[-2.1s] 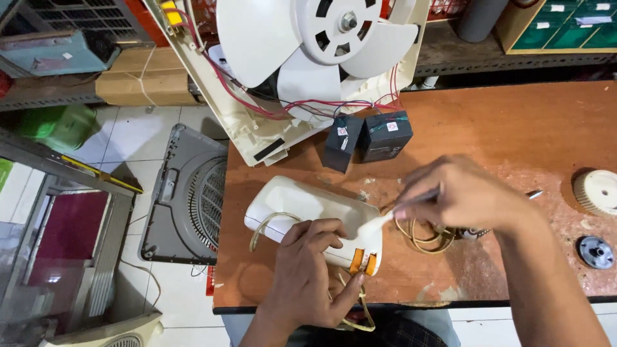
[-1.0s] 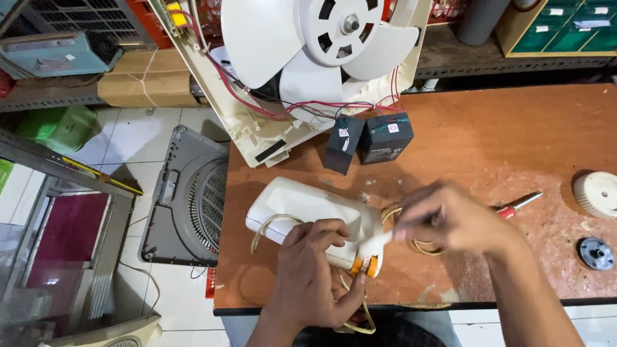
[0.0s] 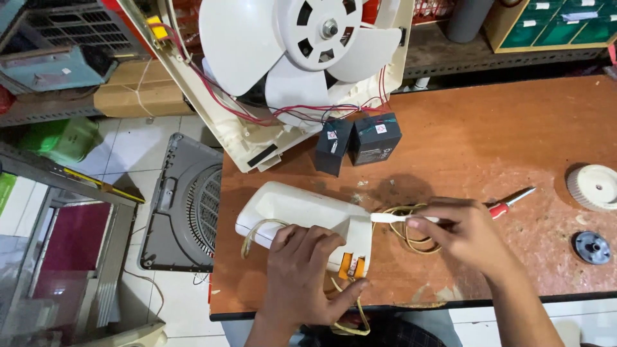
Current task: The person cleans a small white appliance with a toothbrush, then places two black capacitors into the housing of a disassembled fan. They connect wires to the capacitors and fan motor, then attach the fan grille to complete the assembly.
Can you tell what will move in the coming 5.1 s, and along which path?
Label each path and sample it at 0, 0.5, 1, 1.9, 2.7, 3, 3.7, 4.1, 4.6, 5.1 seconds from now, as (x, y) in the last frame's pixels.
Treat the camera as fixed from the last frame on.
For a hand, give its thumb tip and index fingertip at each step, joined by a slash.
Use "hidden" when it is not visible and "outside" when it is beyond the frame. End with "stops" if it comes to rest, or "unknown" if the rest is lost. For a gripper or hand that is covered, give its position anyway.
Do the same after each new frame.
white hand mixer with orange buttons and cord: (305, 227) (314, 212) (319, 211) (340, 221) (494, 152) (486, 133) (474, 124) (482, 116) (468, 2) outside
white toothbrush: (413, 219) (422, 216) (406, 269) (427, 210) (591, 144) (566, 143) (486, 124) (536, 76) outside outside
left hand: (368, 278)/(340, 243) (375, 227)/(354, 201) (299, 225)/(276, 166) (288, 228)/(283, 196) (417, 243)/(413, 222) (436, 186)/(436, 187) (448, 162)/(457, 157) (405, 190)/(406, 181) (427, 204)/(423, 194) (427, 195)/(420, 194)
right hand: (412, 224)/(408, 222) (424, 224)/(426, 241) (352, 315)/(402, 248) (362, 248)/(394, 196) (510, 164)/(544, 141) (480, 158)/(537, 138) (467, 179)/(506, 128) (494, 127)/(524, 113) (478, 16)/outside (418, 6)/outside

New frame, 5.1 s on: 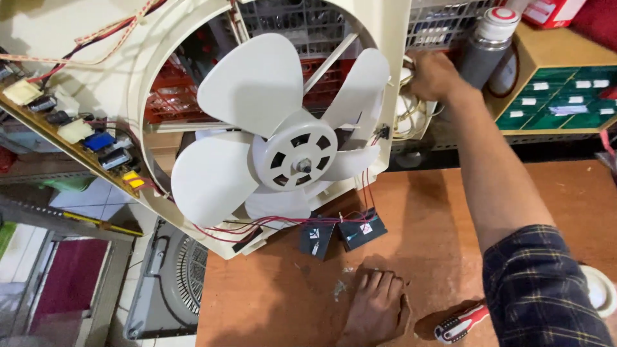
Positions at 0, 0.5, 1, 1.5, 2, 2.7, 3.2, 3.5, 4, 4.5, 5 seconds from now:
white hand mixer with orange buttons and cord: (413, 108) (407, 111) (399, 108) (392, 99) (399, 114) stops
white toothbrush: (451, 57) (422, 48) (423, 103) (424, 154) (425, 202) (414, 252) stops
black box-shaped battery: (316, 237) (316, 237) (316, 237) (316, 237) (316, 237) (316, 237) (314, 236) (307, 262) (294, 301) (305, 289) (287, 278)
open cream box fan with white blades: (300, 161) (300, 161) (300, 161) (300, 161) (300, 161) (300, 161) (304, 154) (302, 160) (310, 170) (312, 171) (321, 161)
left hand: (406, 297)/(401, 293) (405, 295)/(399, 291) (404, 292)/(395, 293) (406, 289)/(397, 291) (397, 302)/(395, 303) (185, 194)/(182, 174) (192, 209)/(194, 191) (204, 232)/(202, 212) (215, 252)/(216, 230) (230, 262)/(205, 240) (296, 314)/(248, 265)
right hand: (402, 96)/(403, 56) (427, 82)/(434, 62) (400, 99)/(422, 49) (413, 93)/(411, 107) (428, 214)/(436, 221) (298, 286)/(341, 252) (288, 252)/(332, 218) (272, 281)/(326, 245) (269, 301)/(312, 264) (298, 283)/(337, 262) (289, 269)/(312, 262)

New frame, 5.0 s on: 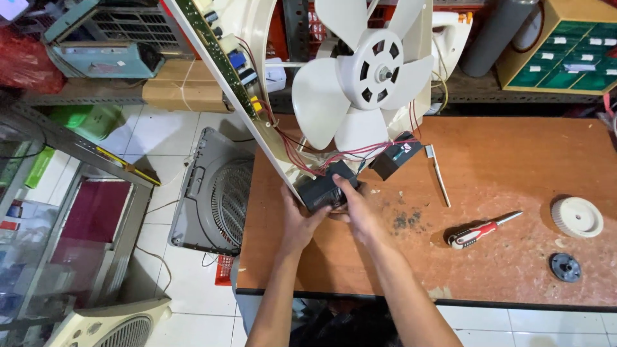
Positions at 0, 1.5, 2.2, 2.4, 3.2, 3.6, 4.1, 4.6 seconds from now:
black box-shaped battery: (326, 188) (346, 196) (338, 191) (340, 192) (345, 209) (331, 194) (322, 192) (328, 192)
left hand: (338, 209)/(294, 172) (325, 192)/(281, 179) (314, 179)/(281, 176) (310, 180)/(282, 177) (298, 187)/(283, 176) (317, 203)/(283, 179) (340, 205)/(299, 178) (333, 205)/(296, 179)
right hand: (330, 179)/(343, 185) (359, 211)/(357, 180) (343, 212)/(351, 177) (338, 196)/(360, 175) (350, 215)/(349, 183) (339, 178)/(351, 180) (343, 167)/(353, 177) (365, 187)/(367, 179)

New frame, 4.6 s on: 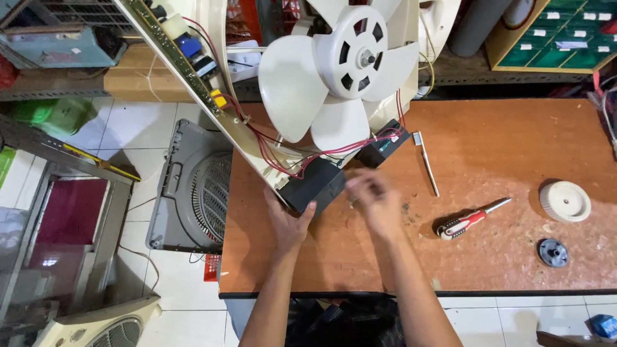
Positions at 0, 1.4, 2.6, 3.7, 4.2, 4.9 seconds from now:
black box-shaped battery: (312, 186) (315, 232) (331, 289) (330, 297) (340, 298) (339, 300)
black box-shaped battery: (384, 144) (422, 166) (429, 202) (420, 206) (424, 201) (445, 202)
open cream box fan with white blades: (362, 58) (354, 92) (337, 144) (331, 156) stops
left hand: (318, 201)/(278, 174) (311, 233)/(278, 209) (316, 288)/(287, 259) (313, 297)/(291, 266) (326, 298)/(296, 279) (325, 299)/(280, 281)
right hand: (352, 179)/(353, 170) (410, 190)/(448, 161) (421, 228)/(437, 174) (417, 236)/(424, 181) (422, 230)/(427, 172) (485, 210)/(425, 192)

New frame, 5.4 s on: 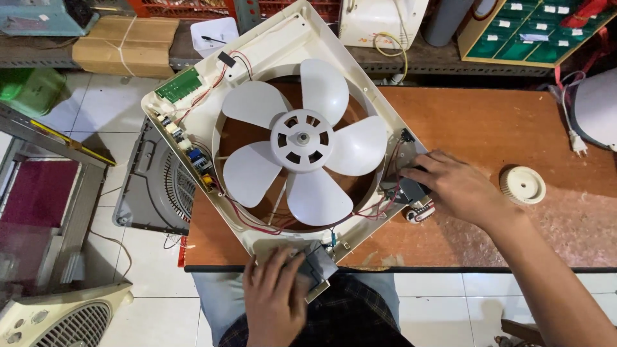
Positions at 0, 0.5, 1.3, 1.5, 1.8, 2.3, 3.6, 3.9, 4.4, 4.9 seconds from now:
black box-shaped battery: (413, 181) (414, 187) (416, 181) (415, 189) (413, 191) (406, 183) (402, 184) (412, 185) (408, 187) (406, 194)
left hand: (304, 279)/(302, 255) (321, 283)/(304, 253) (325, 281)/(304, 252) (317, 285)/(305, 253) (322, 282)/(305, 253) (315, 285)/(305, 252) (316, 285)/(306, 253) (319, 285)/(305, 253) stops
right hand: (431, 195)/(402, 173) (429, 193)/(403, 172) (441, 190)/(414, 166) (432, 199)/(409, 171) (424, 201)/(408, 176) (421, 203)/(422, 173) (418, 215)/(402, 172) (412, 208)/(389, 170) (430, 186)/(384, 185) (441, 193)/(389, 183)

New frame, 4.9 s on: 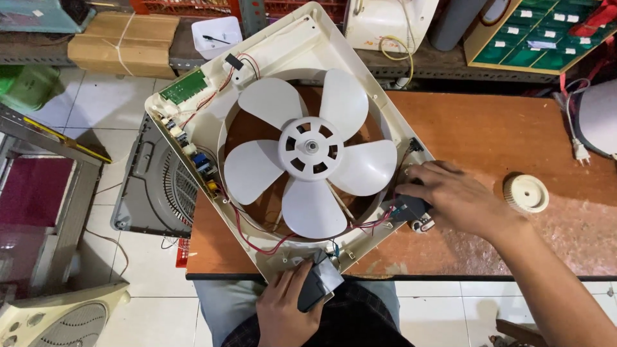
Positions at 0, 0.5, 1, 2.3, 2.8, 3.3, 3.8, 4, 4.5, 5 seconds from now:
black box-shaped battery: (411, 204) (415, 202) (417, 194) (417, 206) (419, 205) (423, 192) stops
left hand: (323, 291)/(309, 262) (339, 303)/(323, 271) (412, 242)/(404, 216) (410, 236)/(382, 195) (405, 250)/(382, 210) (385, 260)/(383, 250) (388, 215)/(383, 222) (378, 210)/(370, 215) (387, 199)/(377, 209) (388, 205)/(375, 211)
right hand: (447, 204)/(394, 192) (436, 209)/(408, 191) (436, 202)/(408, 180) (448, 204)/(404, 191) (444, 217)/(409, 190) (438, 215)/(412, 187) (441, 214)/(417, 190) (448, 209)/(419, 186) (430, 206)/(414, 185) (441, 213)/(417, 191)

